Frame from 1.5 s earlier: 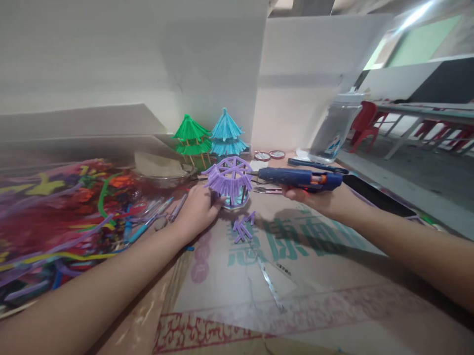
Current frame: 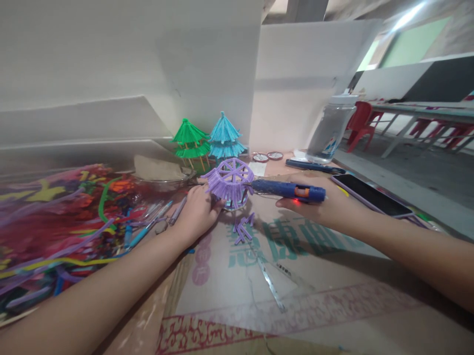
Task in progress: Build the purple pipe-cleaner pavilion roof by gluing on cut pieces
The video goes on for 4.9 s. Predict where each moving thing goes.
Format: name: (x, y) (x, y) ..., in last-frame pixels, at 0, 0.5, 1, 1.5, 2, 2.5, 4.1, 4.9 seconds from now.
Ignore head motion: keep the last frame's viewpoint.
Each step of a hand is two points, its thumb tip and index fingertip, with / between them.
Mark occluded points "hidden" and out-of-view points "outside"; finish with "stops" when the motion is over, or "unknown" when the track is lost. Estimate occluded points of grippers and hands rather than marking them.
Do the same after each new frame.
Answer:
blue hot glue gun: (287, 189) (287, 192) (288, 191) (289, 191) (288, 192) (287, 192) (282, 141) (269, 157)

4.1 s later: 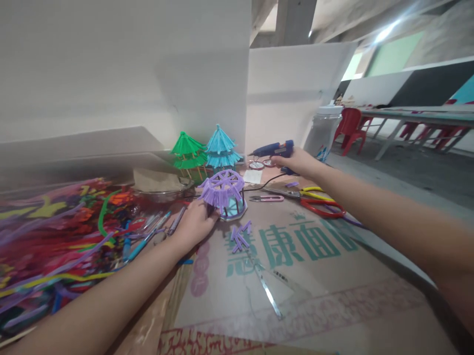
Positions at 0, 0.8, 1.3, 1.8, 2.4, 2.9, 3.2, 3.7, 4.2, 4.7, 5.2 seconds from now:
blue hot glue gun: (274, 150) (264, 165) stops
short purple pipe-cleaner piece: hidden hidden hidden (240, 236) (248, 201) (246, 209) (247, 206) (247, 204) stops
clear triangular ruler: (276, 283) (276, 283) (276, 283) (264, 293) stops
right hand: (267, 160)/(269, 161) (277, 179)/(277, 177) (256, 231)/(253, 230) (245, 239)/(246, 240) (248, 207)/(254, 210) (243, 215)/(246, 223) (242, 213)/(247, 219) (243, 209)/(247, 218) (254, 207)/(254, 197) (245, 211)/(240, 196) (244, 213)/(240, 196)

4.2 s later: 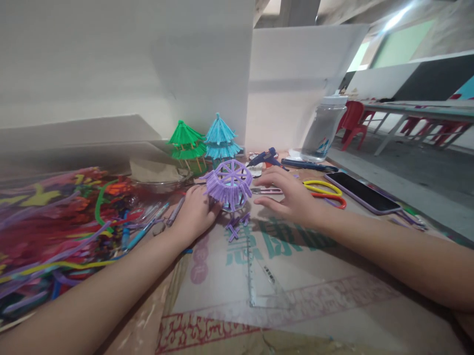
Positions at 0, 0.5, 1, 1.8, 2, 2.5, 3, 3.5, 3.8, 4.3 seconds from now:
left hand: (218, 202)/(220, 192) (218, 203)/(221, 192) (218, 203)/(221, 194) (197, 181)/(200, 176) (219, 155)/(216, 161) (240, 176)/(233, 182) (244, 183)/(234, 188) (244, 180)/(235, 188) (244, 180)/(234, 189) (241, 167)/(232, 173)
right hand: (254, 198)/(254, 188) (245, 202)/(240, 186) (244, 204)/(241, 186) (252, 190)/(256, 184) (248, 193)/(246, 192) (249, 197)/(251, 205) stops

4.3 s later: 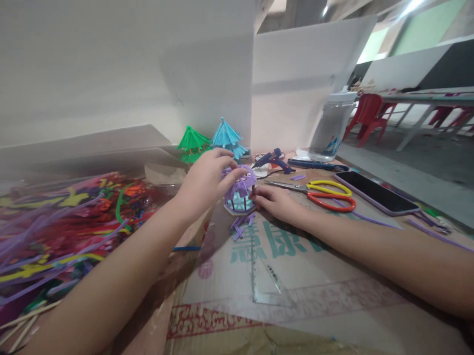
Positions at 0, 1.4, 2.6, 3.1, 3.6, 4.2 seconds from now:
purple pipe-cleaner pavilion: (239, 189) (235, 190) (235, 189) (234, 189) (230, 187) (230, 188)
left hand: (244, 169)/(236, 175) (230, 211)/(232, 210) (228, 208)/(227, 208) (226, 206)/(226, 208) (220, 201)/(219, 201) (219, 202)/(217, 204)
right hand: (254, 198)/(254, 204) (252, 194)/(247, 194) (252, 200)/(249, 203) (251, 203)/(248, 206) (256, 215)/(248, 214) (260, 192)/(269, 199)

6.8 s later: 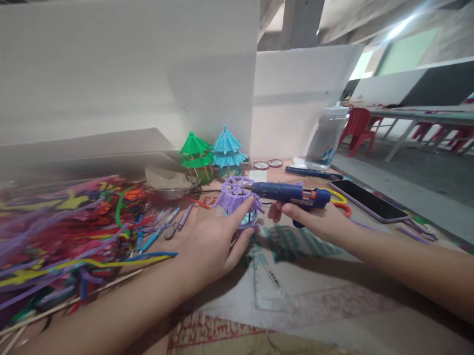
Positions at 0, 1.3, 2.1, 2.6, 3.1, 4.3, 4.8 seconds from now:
purple pipe-cleaner pavilion: (237, 199) (227, 198) (232, 198) stops
blue hot glue gun: (289, 193) (297, 190) (288, 210) (287, 212) hidden (290, 211) (288, 212)
left hand: (248, 232)/(253, 198) (215, 209)/(222, 199) stops
right hand: (277, 205)/(277, 216) (283, 206)/(284, 201) (275, 226)/(290, 221) (276, 228)/(286, 220) unknown

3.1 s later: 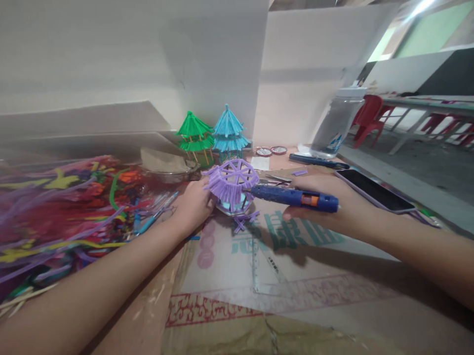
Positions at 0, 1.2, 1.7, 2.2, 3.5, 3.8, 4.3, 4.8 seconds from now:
blue hot glue gun: hidden (295, 198) (294, 199) (295, 196) (326, 150) (301, 176) (309, 172) (304, 182)
left hand: (212, 195)/(221, 185) (213, 194)/(224, 182) (212, 195)/(221, 185) (213, 195)/(224, 184) (221, 216)/(229, 209) (237, 223)/(278, 197) (248, 217)/(255, 207) (250, 192)/(252, 185)

